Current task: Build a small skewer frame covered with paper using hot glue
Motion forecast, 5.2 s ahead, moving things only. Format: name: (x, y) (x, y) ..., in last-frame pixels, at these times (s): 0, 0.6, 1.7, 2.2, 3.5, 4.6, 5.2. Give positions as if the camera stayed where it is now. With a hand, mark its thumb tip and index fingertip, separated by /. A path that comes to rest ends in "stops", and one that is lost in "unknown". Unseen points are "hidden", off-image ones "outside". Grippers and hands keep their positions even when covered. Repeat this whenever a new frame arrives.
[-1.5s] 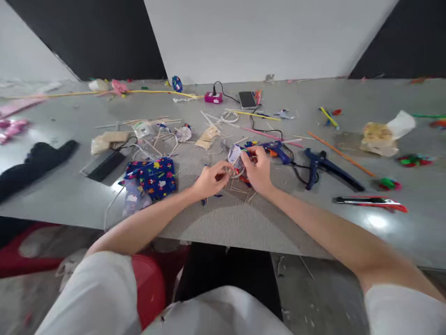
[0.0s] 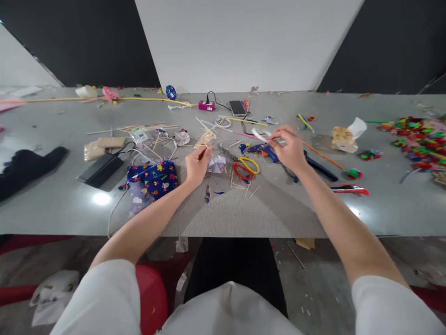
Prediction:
paper-covered skewer frame: (217, 163) (221, 177) (222, 175) (223, 174) (222, 173) stops
white ring: (279, 140) (293, 146) stops
left hand: (210, 148)/(214, 152) (217, 154)/(220, 162) (221, 158)/(220, 165) (225, 160)/(221, 168) (223, 159)/(220, 168) (217, 153)/(216, 162) (219, 155)/(217, 165)
right hand: (268, 141)/(270, 142) (250, 164)/(251, 161) (248, 170)/(243, 174) (242, 171)/(237, 171) (247, 163)/(243, 161) (268, 150)/(271, 151) (268, 148)/(271, 150)

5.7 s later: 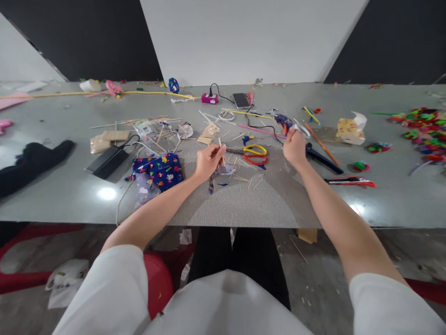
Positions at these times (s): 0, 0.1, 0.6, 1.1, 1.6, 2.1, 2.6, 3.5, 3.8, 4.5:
paper-covered skewer frame: (225, 165) (226, 164) (226, 166) (227, 166) (211, 156) (211, 156) (217, 158) (227, 162) stops
small blue glue gun with orange trigger: (284, 122) (285, 121) (280, 127) (279, 127) (259, 139) (257, 134) (264, 136) (252, 148) (250, 151) (247, 153)
left hand: (225, 148)/(223, 158) (226, 148)/(223, 158) (227, 149)/(223, 159) (228, 151)/(224, 160) (200, 133)/(204, 143) (201, 133)/(205, 144) (217, 139)/(215, 150) (226, 147)/(226, 149) stops
right hand: (291, 126)/(283, 136) (294, 125)/(283, 136) (282, 132)/(282, 139) (286, 125)/(280, 138) (253, 148)/(255, 154) (251, 145)/(250, 145) (261, 147)/(265, 147) (246, 162)/(258, 157) (248, 161)/(255, 157) (250, 162)/(249, 153)

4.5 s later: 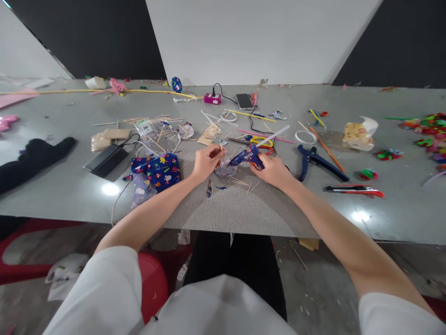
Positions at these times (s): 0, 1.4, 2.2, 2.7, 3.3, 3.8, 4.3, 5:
small blue glue gun with orange trigger: (247, 156) (247, 158) (247, 157) (247, 156) (249, 155) (248, 155) (268, 144) (267, 148)
right hand: (251, 166)/(250, 156) (253, 165)/(250, 154) (253, 164)/(250, 155) (252, 165)/(250, 154) (250, 163)/(252, 157) (248, 164)/(252, 159) (267, 151)/(270, 151) (237, 183)/(241, 183)

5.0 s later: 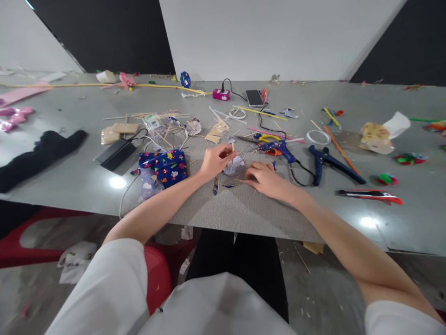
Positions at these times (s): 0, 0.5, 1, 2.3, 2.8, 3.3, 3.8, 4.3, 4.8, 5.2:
short wooden skewer: (243, 181) (245, 165) (242, 167) (239, 170) (239, 170) (240, 170) stops
right hand: (244, 183)/(248, 182) (250, 167)/(246, 165) (245, 169)/(240, 170) (243, 174)/(238, 170) (243, 174)/(239, 170) (244, 173)/(245, 174) (244, 173)/(244, 174) (247, 175)/(247, 175) stops

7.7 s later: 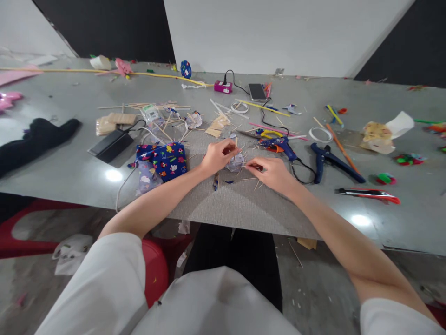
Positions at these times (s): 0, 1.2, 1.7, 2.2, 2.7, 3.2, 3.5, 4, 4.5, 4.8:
right hand: (247, 168)/(246, 168) (245, 166)/(243, 167) (244, 167)/(241, 169) (244, 167)/(240, 168) (245, 169)/(239, 164) (244, 172)/(239, 164) (245, 173)/(240, 167) (250, 166)/(245, 159) (245, 173)/(246, 160) (248, 167)/(246, 164)

